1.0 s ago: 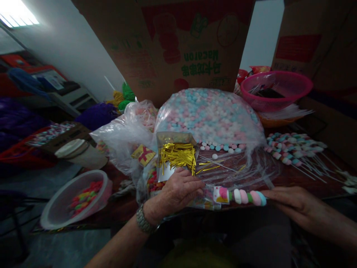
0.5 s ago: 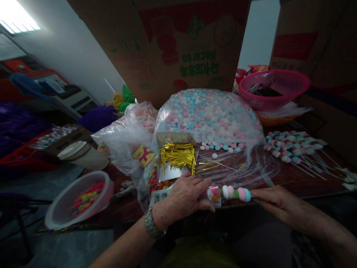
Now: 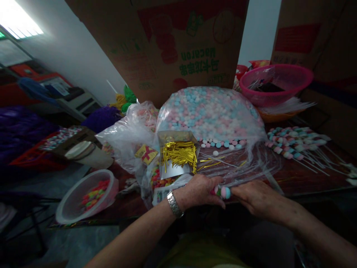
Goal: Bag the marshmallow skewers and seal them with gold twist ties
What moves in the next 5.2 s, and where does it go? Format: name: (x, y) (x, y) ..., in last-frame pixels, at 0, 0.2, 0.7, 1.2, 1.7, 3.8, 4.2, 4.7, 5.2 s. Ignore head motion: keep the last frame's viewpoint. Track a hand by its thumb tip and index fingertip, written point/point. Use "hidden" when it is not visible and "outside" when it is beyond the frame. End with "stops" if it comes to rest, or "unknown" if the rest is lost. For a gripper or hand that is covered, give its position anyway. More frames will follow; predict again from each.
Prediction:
pastel marshmallow skewer: (219, 192) (217, 190) (220, 190) (219, 190) (219, 197) (181, 225) (204, 211) (173, 191) (189, 190)
printed clear candy bag: (213, 192) (209, 191) (211, 186) (209, 186) (213, 195) (180, 227) (202, 209) (172, 193) (189, 192)
left hand: (226, 211)/(219, 188) (216, 210)/(211, 184) (210, 191)/(202, 183) (213, 193)/(199, 184) (225, 219)/(212, 200) (205, 202)/(206, 208) (197, 211)/(201, 208) (178, 175)/(179, 177) (193, 172)/(194, 172)
right hand: (237, 199)/(233, 203) (236, 196)/(234, 203) (244, 199)/(246, 209) (250, 194)/(239, 195) (250, 201)/(237, 194) (209, 202)/(199, 196) (207, 200)/(211, 224) (209, 153)/(210, 155) (198, 175)/(201, 171)

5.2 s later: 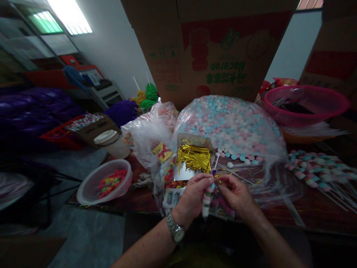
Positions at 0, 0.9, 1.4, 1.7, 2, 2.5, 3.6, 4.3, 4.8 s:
pastel marshmallow skewer: (208, 197) (211, 204) (213, 208) (213, 212) (214, 215) (216, 218) (218, 186) (231, 183) (257, 198)
printed clear candy bag: (208, 199) (210, 207) (212, 211) (212, 215) (213, 217) (215, 220) (218, 184) (231, 181) (257, 196)
gold twist tie: (218, 180) (219, 186) (222, 187) (225, 190) (225, 190) (224, 197) hidden hidden hidden
left hand: (214, 180)/(213, 179) (219, 187)/(217, 186) (222, 194)/(223, 201) (226, 195)/(226, 207) (228, 195)/(224, 207) (227, 194)/(224, 204) (199, 162)/(219, 166) (227, 200)/(228, 214) (250, 230)/(238, 237)
right hand: (219, 184)/(219, 180) (225, 193)/(223, 188) (222, 190)/(224, 199) (225, 195)/(227, 204) (230, 200)/(225, 205) (231, 203)/(222, 197) (230, 206)/(225, 210) (225, 206)/(225, 217) (262, 207)/(256, 195)

